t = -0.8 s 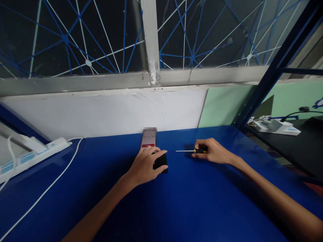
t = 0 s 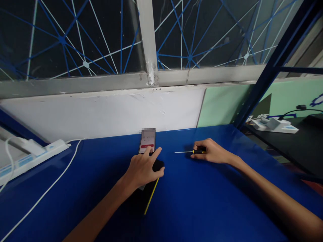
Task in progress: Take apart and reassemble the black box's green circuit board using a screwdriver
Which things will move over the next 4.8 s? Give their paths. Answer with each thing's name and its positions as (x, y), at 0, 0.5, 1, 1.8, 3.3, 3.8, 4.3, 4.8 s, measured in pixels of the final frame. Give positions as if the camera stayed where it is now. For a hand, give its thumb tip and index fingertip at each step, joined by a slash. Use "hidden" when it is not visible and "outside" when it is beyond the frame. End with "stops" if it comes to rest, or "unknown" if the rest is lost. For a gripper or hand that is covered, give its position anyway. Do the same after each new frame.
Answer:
black and yellow screwdriver: (193, 152) (193, 152) (193, 151) (194, 151) (190, 158) stops
black box casing: (146, 186) (146, 185) (149, 186) (157, 167) (155, 169) stops
left hand: (162, 167)/(161, 149) (139, 168)/(160, 162) (136, 183)/(151, 166) (152, 179)/(152, 159) (167, 184)/(168, 159) (167, 184)/(168, 159) (171, 185)/(169, 160) (170, 185)/(170, 160)
right hand: (192, 157)/(197, 155) (192, 157)/(197, 155) (193, 156)/(198, 155) (193, 155)/(199, 154) (187, 158)/(199, 162) (186, 159)/(198, 162) (188, 158)/(196, 164) (188, 165)/(195, 160)

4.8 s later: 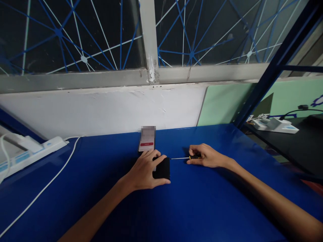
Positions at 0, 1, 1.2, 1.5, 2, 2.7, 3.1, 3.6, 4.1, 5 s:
left hand: (170, 184)/(169, 159) (170, 184)/(168, 158) (170, 184)/(169, 157) (169, 184)/(168, 158) (170, 184)/(169, 158) (169, 184)/(168, 158) (170, 183)/(169, 158) (169, 184)/(168, 158) (169, 184)/(167, 158) (175, 190)/(176, 160)
right hand: (188, 164)/(195, 158) (188, 157)/(193, 159) (189, 163)/(194, 157) (188, 155)/(190, 157) (188, 163)/(193, 157) (188, 163)/(192, 157) (188, 160)/(191, 158) (187, 157)/(190, 159) (188, 162)/(192, 156) (188, 161)/(194, 156)

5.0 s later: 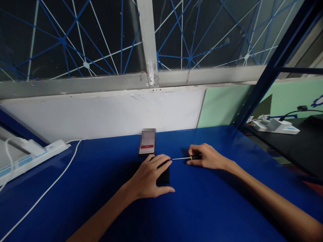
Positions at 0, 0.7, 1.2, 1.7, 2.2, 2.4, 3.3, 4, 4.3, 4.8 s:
black and yellow screwdriver: (191, 157) (191, 157) (189, 162) (189, 162) (189, 163) (189, 163) (188, 168) stops
left hand: (175, 193)/(176, 163) (173, 184)/(170, 159) (170, 175)/(167, 152) (171, 175)/(166, 153) (170, 175)/(166, 153) (170, 176)/(166, 154) (170, 179)/(168, 158) stops
right hand: (188, 163)/(194, 158) (189, 159)/(193, 163) (188, 167)/(189, 169) (188, 167)/(189, 169) (187, 167)/(189, 169) (187, 168)/(189, 170) (185, 167)/(195, 176) (184, 174)/(192, 169) (183, 167)/(194, 172) (185, 172)/(191, 172)

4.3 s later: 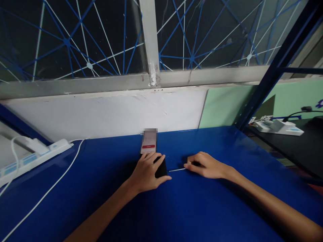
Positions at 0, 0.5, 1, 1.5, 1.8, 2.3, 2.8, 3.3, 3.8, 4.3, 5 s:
left hand: (170, 178)/(166, 157) (171, 178)/(167, 157) (171, 178)/(167, 157) (171, 178)/(168, 157) (171, 179)/(168, 157) (171, 178)/(168, 157) (171, 178)/(168, 157) (171, 178)/(168, 157) (171, 179)/(171, 158) (167, 176)/(171, 173) (168, 175)/(171, 174)
right hand: (185, 167)/(195, 172) (186, 172)/(193, 172) (186, 174)/(191, 168) (189, 172)/(193, 168) (189, 175)/(190, 167) (189, 172)/(193, 168) (187, 168)/(190, 167) (188, 174)/(191, 169) (190, 172)/(193, 167) (189, 172)/(193, 166) (188, 168)/(191, 168)

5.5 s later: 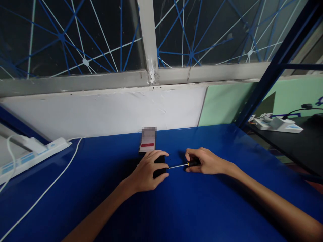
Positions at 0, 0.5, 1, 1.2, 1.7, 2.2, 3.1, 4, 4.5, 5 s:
black and yellow screwdriver: (188, 164) (193, 156) (194, 153) (195, 153) (195, 151) (194, 144) (191, 145) stops
black box casing: (153, 166) (152, 166) (153, 170) (156, 167) (162, 160) (156, 171) (154, 169) (155, 165) stops
left hand: (167, 174)/(170, 172) (169, 165)/(172, 160) (166, 179)/(166, 156) (171, 177)/(168, 155) (178, 165)/(171, 148) (170, 179)/(171, 156) (148, 179)/(150, 162) (146, 177)/(144, 161) (146, 179)/(144, 161) (149, 184)/(143, 165)
right hand: (188, 172)/(191, 163) (191, 162)/(197, 156) (193, 158)/(199, 153) (194, 158)/(200, 153) (195, 156)/(201, 152) (194, 147)/(192, 145) (180, 160)/(181, 142) (172, 174)/(168, 156) (172, 180)/(169, 159) (171, 189)/(171, 164)

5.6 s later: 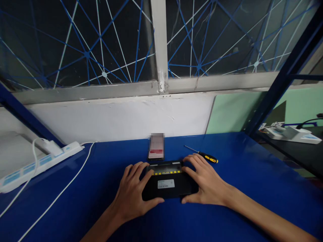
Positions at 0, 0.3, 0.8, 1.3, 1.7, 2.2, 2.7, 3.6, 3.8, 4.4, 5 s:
green circuit board on black base plate: (168, 185) (167, 185) (166, 184) (166, 183) (165, 185) (165, 188) (166, 177) (177, 203) (173, 199) (162, 187) (161, 187)
left hand: (160, 197)/(155, 173) (160, 197)/(153, 175) (159, 194)/(153, 174) (159, 197)/(152, 171) (158, 200)/(151, 173) (152, 203)/(151, 184) (151, 181)/(152, 175) (161, 187)/(161, 191) (158, 183)/(159, 187) (150, 171)/(154, 173) (148, 172)/(152, 175)
right hand: (184, 207)/(182, 171) (183, 205)/(181, 171) (182, 202)/(179, 167) (180, 198)/(176, 166) (183, 203)/(177, 169) (182, 204)/(177, 175) (183, 184)/(180, 172) (192, 186)/(194, 187) (188, 183)/(189, 181) (179, 177)/(177, 176) (198, 155)/(202, 156)

